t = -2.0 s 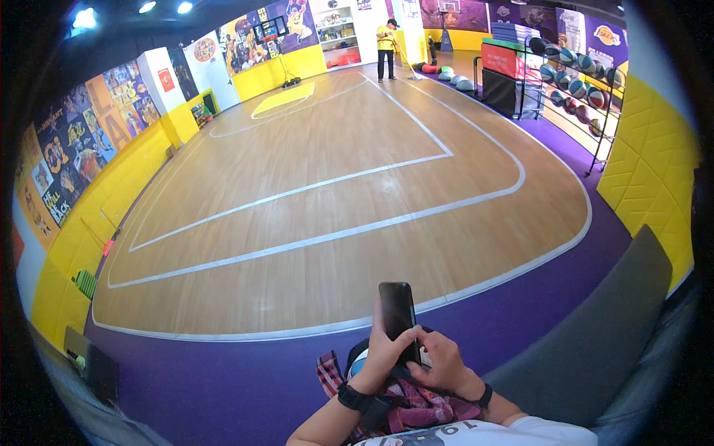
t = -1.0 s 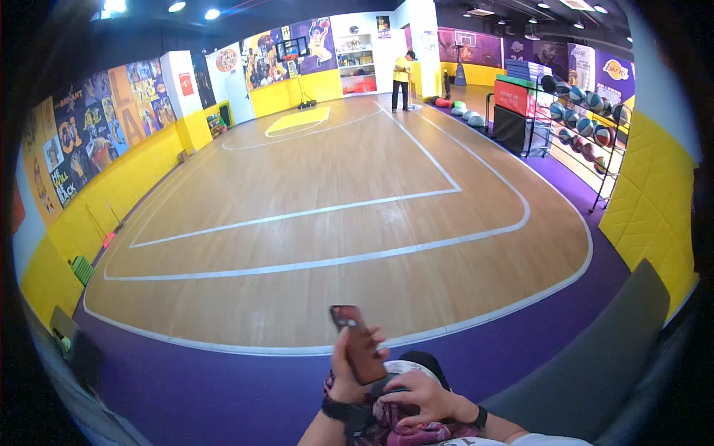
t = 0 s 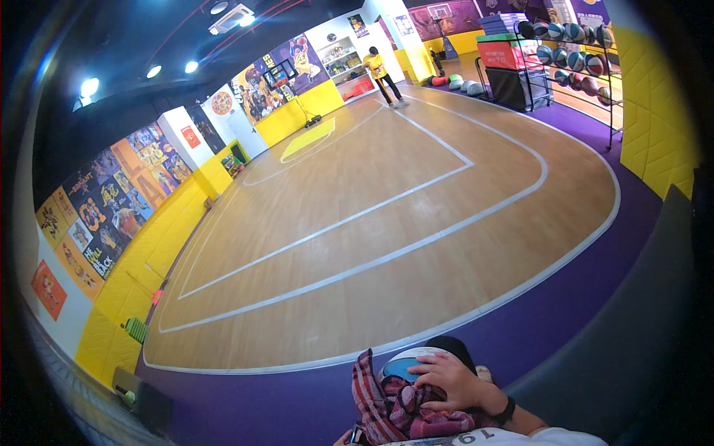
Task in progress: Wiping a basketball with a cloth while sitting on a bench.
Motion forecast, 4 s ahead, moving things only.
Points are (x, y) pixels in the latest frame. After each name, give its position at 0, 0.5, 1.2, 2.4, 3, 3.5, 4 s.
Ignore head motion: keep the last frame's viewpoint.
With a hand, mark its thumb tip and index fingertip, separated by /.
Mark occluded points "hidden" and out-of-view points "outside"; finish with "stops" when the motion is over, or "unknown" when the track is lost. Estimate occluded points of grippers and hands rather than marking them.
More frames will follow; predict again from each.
smartphone with brown back: (356, 435) hidden hidden hidden hidden outside hidden
pink plaid cloth: (399, 408) (405, 407) (408, 407) stops
left hand: (355, 432)/(362, 431) (389, 429)/(390, 422) outside/(367, 440) outside outside outside/(320, 442) outside
right hand: (422, 405)/(417, 384) (429, 402)/(425, 380) (432, 399)/(428, 377) (430, 395)/(425, 374) (433, 396)/(428, 373) (437, 397)/(432, 376) (437, 399)/(432, 378)

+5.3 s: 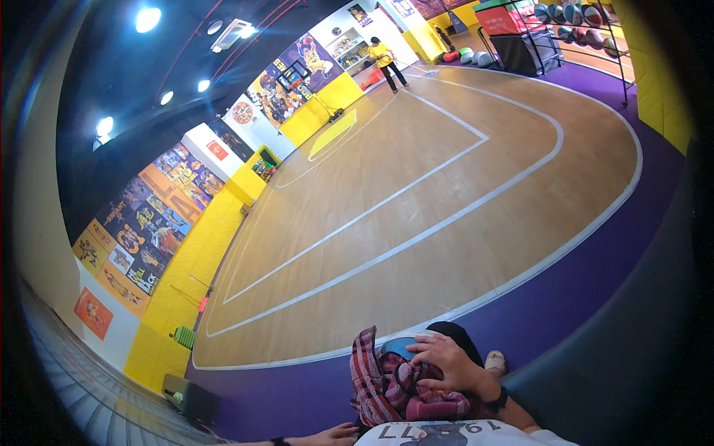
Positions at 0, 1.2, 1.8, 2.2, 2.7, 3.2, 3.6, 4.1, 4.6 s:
pink plaid cloth: (396, 389) (400, 387) (404, 385) (425, 360) (422, 335) (423, 326) (396, 326) (480, 319) (422, 348)
blue and white basketball: (409, 355) (408, 349) (411, 348) (417, 334) (427, 362) (444, 362) (439, 347) (425, 351) (443, 377)
left hand: outside/(361, 429) (371, 440)/(377, 429) (375, 402)/(360, 368) (413, 364)/(409, 337) (402, 336)/(402, 326) (411, 347)/(411, 337) (379, 325)/(383, 312) (437, 332)/(440, 307) (450, 377)/(449, 349)
right hand: (417, 384)/(412, 361) (423, 379)/(420, 358) (425, 375)/(422, 354) (429, 347)/(427, 329) (440, 321)/(437, 308) (447, 334)/(446, 316) (454, 323)/(454, 299) (484, 327)/(486, 296) (448, 349)/(441, 314)

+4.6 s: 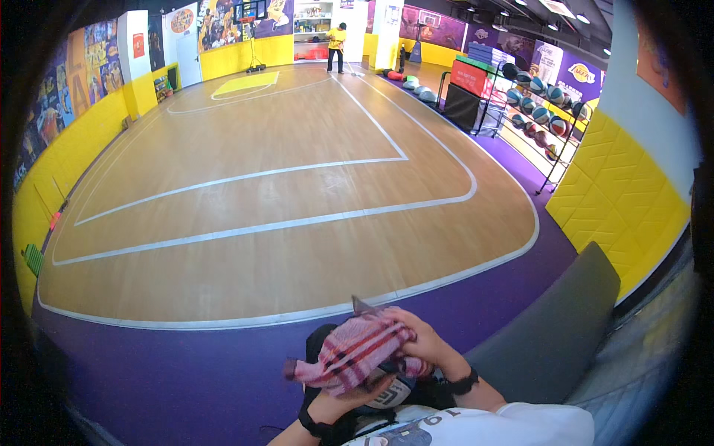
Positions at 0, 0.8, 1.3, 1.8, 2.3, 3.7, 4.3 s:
pink plaid cloth: (357, 349) (366, 339) (354, 353) (367, 342) (396, 328) (376, 342) (419, 332)
blue and white basketball: (382, 381) (379, 379) (368, 388) (374, 382) (365, 368) (372, 375) (361, 360)
left hand: (391, 381)/(386, 351) (389, 376)/(377, 347) (385, 383)/(379, 354) (393, 371)/(382, 343) (395, 372)/(380, 341) (389, 375)/(374, 339) (351, 370)/(324, 334)
right hand: (390, 351)/(382, 313) (402, 352)/(398, 320) (394, 372)/(389, 340) (399, 353)/(399, 319) (428, 322)/(421, 308) (393, 354)/(395, 320) (429, 329)/(426, 314)

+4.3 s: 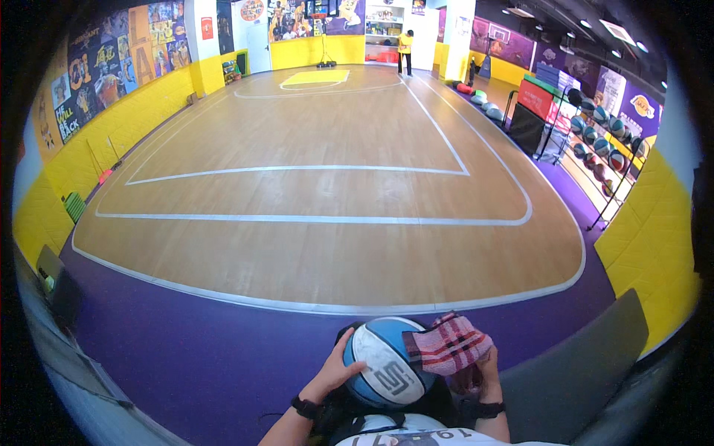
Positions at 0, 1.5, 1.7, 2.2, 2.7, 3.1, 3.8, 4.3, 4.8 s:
pink plaid cloth: (452, 348) (435, 358) (426, 361) (437, 357) (428, 359) (437, 351) (451, 341) (433, 349) (453, 336)
left hand: (377, 369)/(361, 329) (409, 380)/(403, 342) (410, 381)/(402, 343) (414, 375)/(404, 337) (407, 374)/(397, 342) (410, 376)/(403, 342) (393, 373)/(372, 331) (407, 387)/(395, 339) (411, 385)/(399, 338)
right hand: (463, 347)/(464, 331) (432, 356)/(441, 329) (436, 353)/(438, 332) (435, 355)/(442, 327) (428, 370)/(436, 337) (438, 348)/(447, 323) (440, 349)/(447, 326) (430, 352)/(437, 324) (445, 338)/(445, 322)

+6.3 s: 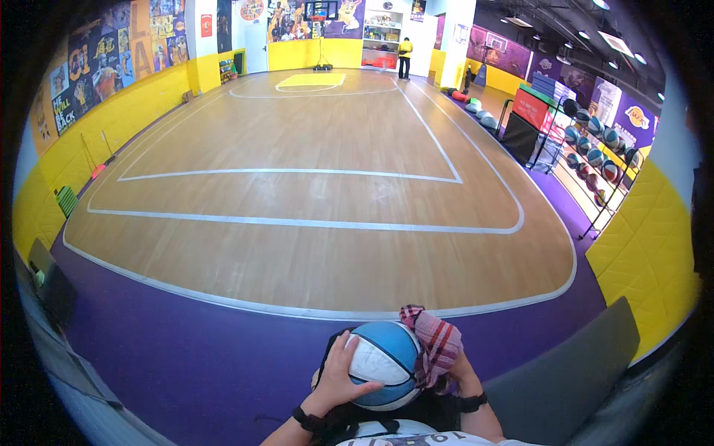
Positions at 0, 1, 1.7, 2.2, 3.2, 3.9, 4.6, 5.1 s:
pink plaid cloth: (436, 343) (427, 350) (404, 364) (428, 353) (401, 372) (417, 359) (422, 363) (433, 352)
left hand: (383, 385)/(362, 340) (393, 393)/(393, 353) (389, 393)/(388, 356) (397, 391)/(397, 353) (381, 380)/(384, 360) (389, 385)/(397, 351) (391, 383)/(395, 353) (394, 382)/(402, 351)
right hand: (425, 355)/(428, 332) (418, 361)/(428, 335) (413, 369)/(418, 340) (421, 360)/(427, 335) (411, 371)/(412, 347) (420, 364)/(422, 339) (424, 359)/(429, 335) (434, 352)/(434, 332)

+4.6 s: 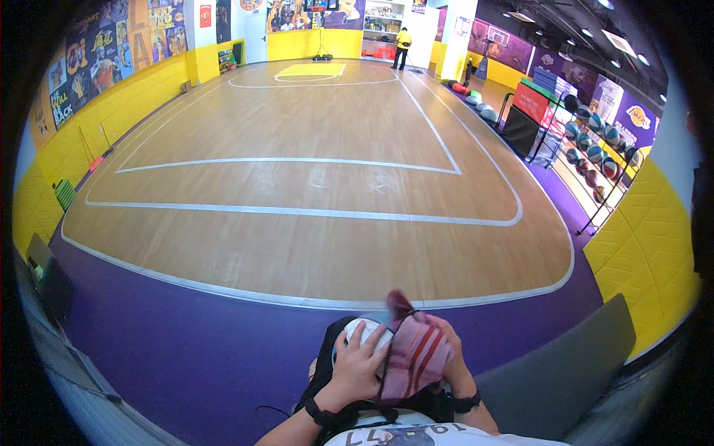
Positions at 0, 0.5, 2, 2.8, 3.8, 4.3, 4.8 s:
pink plaid cloth: (415, 352) (426, 342) (430, 343) (430, 348) (385, 356) (393, 352) (380, 340)
blue and white basketball: (374, 353) (377, 353) (381, 349) (383, 349) (368, 344) (367, 341) (383, 355)
left hand: (384, 372)/(388, 342) (387, 371)/(395, 340) (398, 376)/(390, 328) (384, 369)/(366, 319) (347, 342)/(347, 314) (396, 382)/(402, 349) (378, 356)/(378, 320)
right hand: (417, 348)/(422, 324) (427, 342)/(428, 321) (434, 335)/(430, 319) (438, 335)/(430, 321) (413, 355)/(436, 316) (424, 364)/(433, 314) (408, 341)/(415, 317)

